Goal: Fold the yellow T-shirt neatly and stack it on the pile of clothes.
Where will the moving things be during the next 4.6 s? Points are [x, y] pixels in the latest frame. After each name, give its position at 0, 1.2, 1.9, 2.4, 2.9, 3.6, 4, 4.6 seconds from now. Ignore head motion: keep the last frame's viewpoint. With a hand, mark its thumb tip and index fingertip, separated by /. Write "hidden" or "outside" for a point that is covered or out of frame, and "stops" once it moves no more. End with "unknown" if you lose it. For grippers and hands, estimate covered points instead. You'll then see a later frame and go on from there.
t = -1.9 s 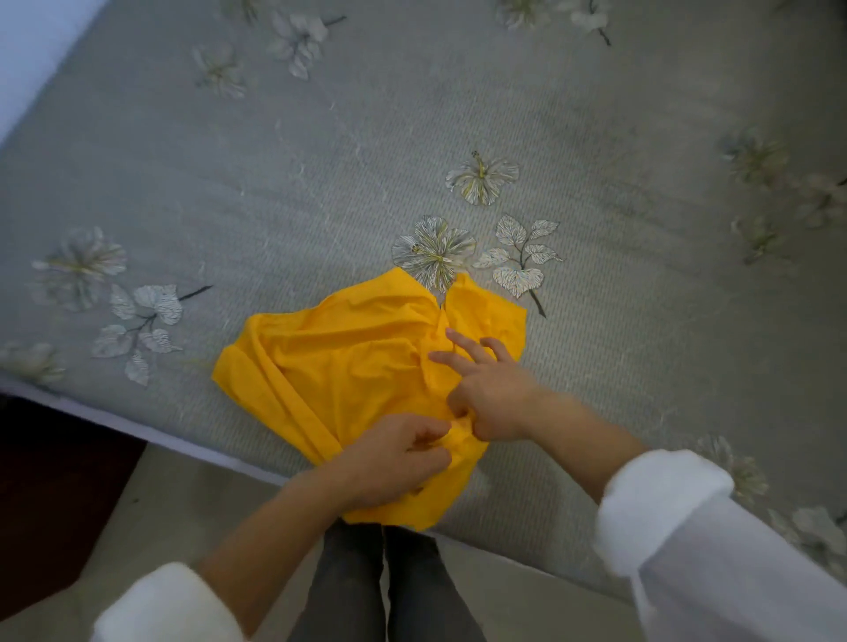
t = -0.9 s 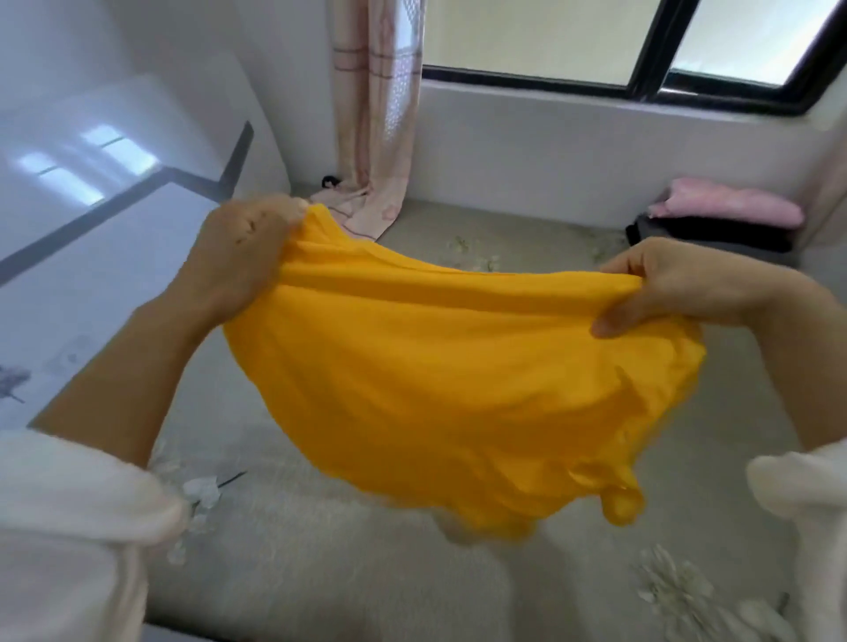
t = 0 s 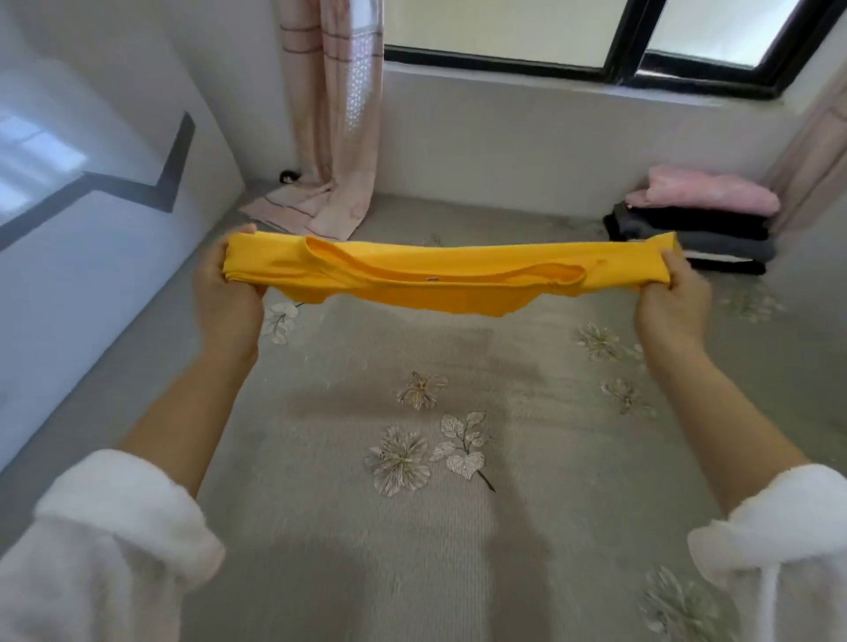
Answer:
yellow T-shirt: [443, 278] [395, 490] [396, 494] [403, 499] [395, 496] [388, 495] [379, 489] [386, 500]
left hand: [250, 260]/[254, 228] outside [465, 630]/[460, 586] [465, 635]/[460, 589] [465, 636]/[461, 592] [220, 537]/[221, 549] [211, 529]/[216, 522] outside/[310, 602]
right hand: [651, 283]/[631, 261] outside [566, 578]/[565, 569] [482, 572]/[487, 578] [474, 582]/[479, 543] [322, 582]/[332, 540] [321, 583]/[333, 542] [411, 614]/[429, 577]

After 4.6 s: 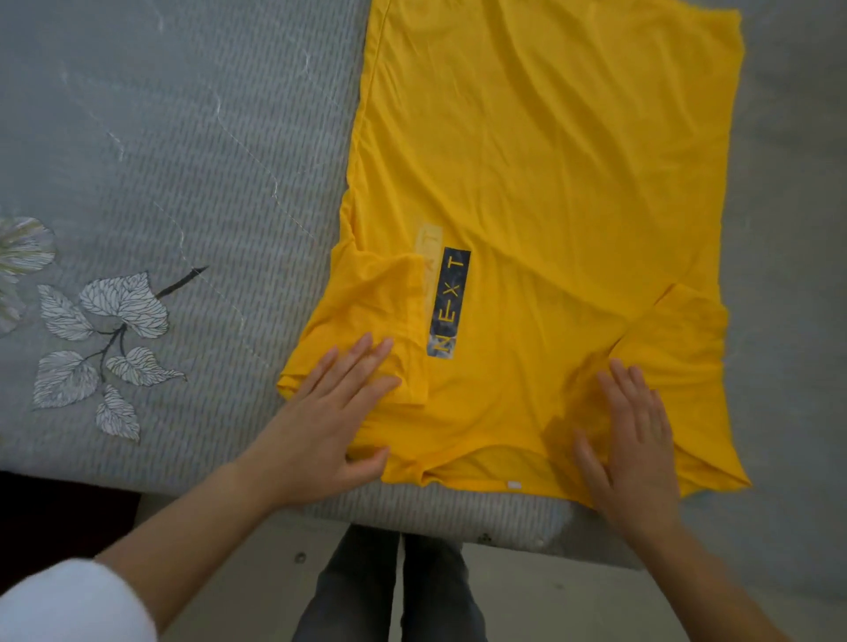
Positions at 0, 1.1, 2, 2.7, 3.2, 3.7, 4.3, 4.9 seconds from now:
yellow T-shirt: [536, 245] [558, 354] [537, 253] [556, 233] [555, 236] [522, 235] [489, 219] [440, 216]
left hand: [392, 450]/[398, 385] [385, 523]/[402, 534] [418, 111]/[396, 93] [500, 146]/[490, 105] [456, 283]/[417, 239] [716, 414]/[739, 347] [509, 310]/[511, 291] [364, 328]/[349, 334]
right hand: [575, 421]/[597, 370] [689, 542]/[726, 559] [703, 200]/[751, 172] [666, 183]/[678, 141] [656, 337]/[651, 289] [726, 189]/[763, 187] [593, 80]/[623, 74] [511, 200]/[545, 196]

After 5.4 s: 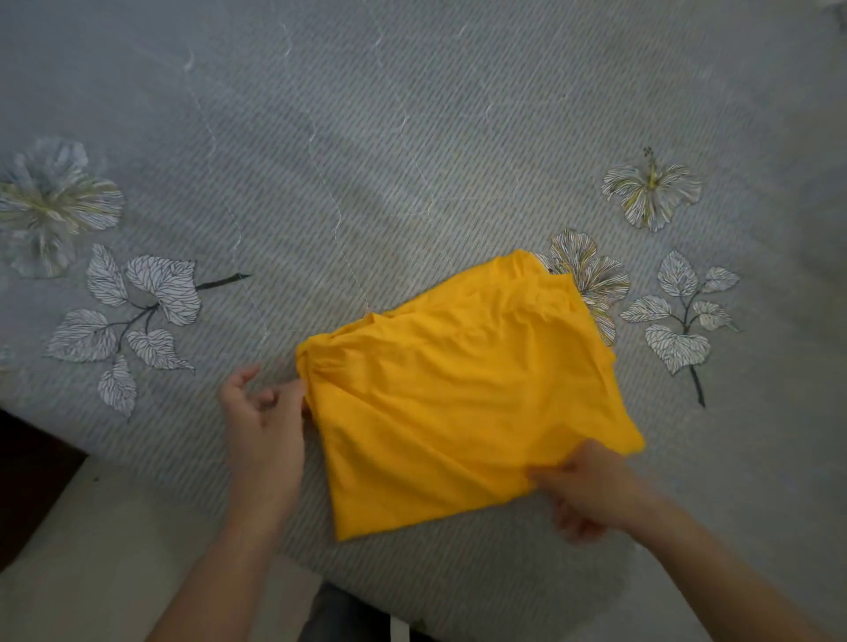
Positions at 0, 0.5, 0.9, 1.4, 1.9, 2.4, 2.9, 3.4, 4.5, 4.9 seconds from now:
yellow T-shirt: [463, 397] [454, 404] [466, 408] [599, 506] outside hidden hidden outside outside outside
left hand: [296, 379]/[259, 360] [347, 424]/[282, 345] [374, 367]/[362, 344] [488, 529]/[459, 512] outside unknown
right hand: [532, 473]/[556, 508] [494, 334]/[487, 254] [506, 327]/[508, 304] [713, 560]/[693, 516] outside unknown

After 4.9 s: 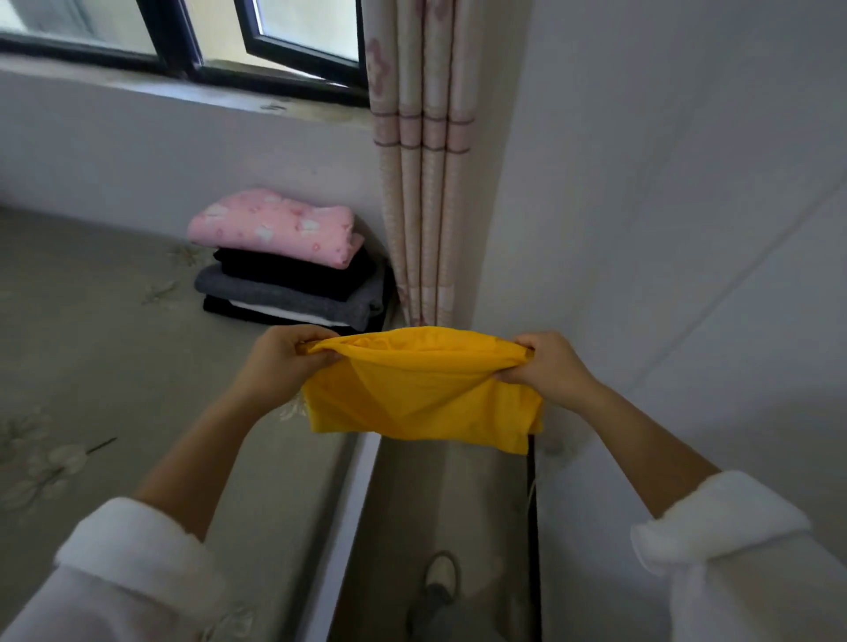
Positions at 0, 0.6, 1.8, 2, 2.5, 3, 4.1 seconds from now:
yellow T-shirt: [423, 387] [342, 235] [282, 211] [282, 220] [283, 224] [279, 220] [277, 219]
left hand: [337, 355]/[343, 340] [277, 211]/[270, 201] [253, 176]/[252, 175] [257, 199]/[253, 198] [211, 208]/[205, 208] [249, 191]/[255, 184] [203, 215]/[195, 214]
right hand: [494, 379]/[513, 370] [392, 227]/[393, 220] [316, 197]/[319, 187] [292, 210]/[305, 202] [302, 213]/[315, 207] [302, 218]/[310, 207] [309, 211]/[320, 203]

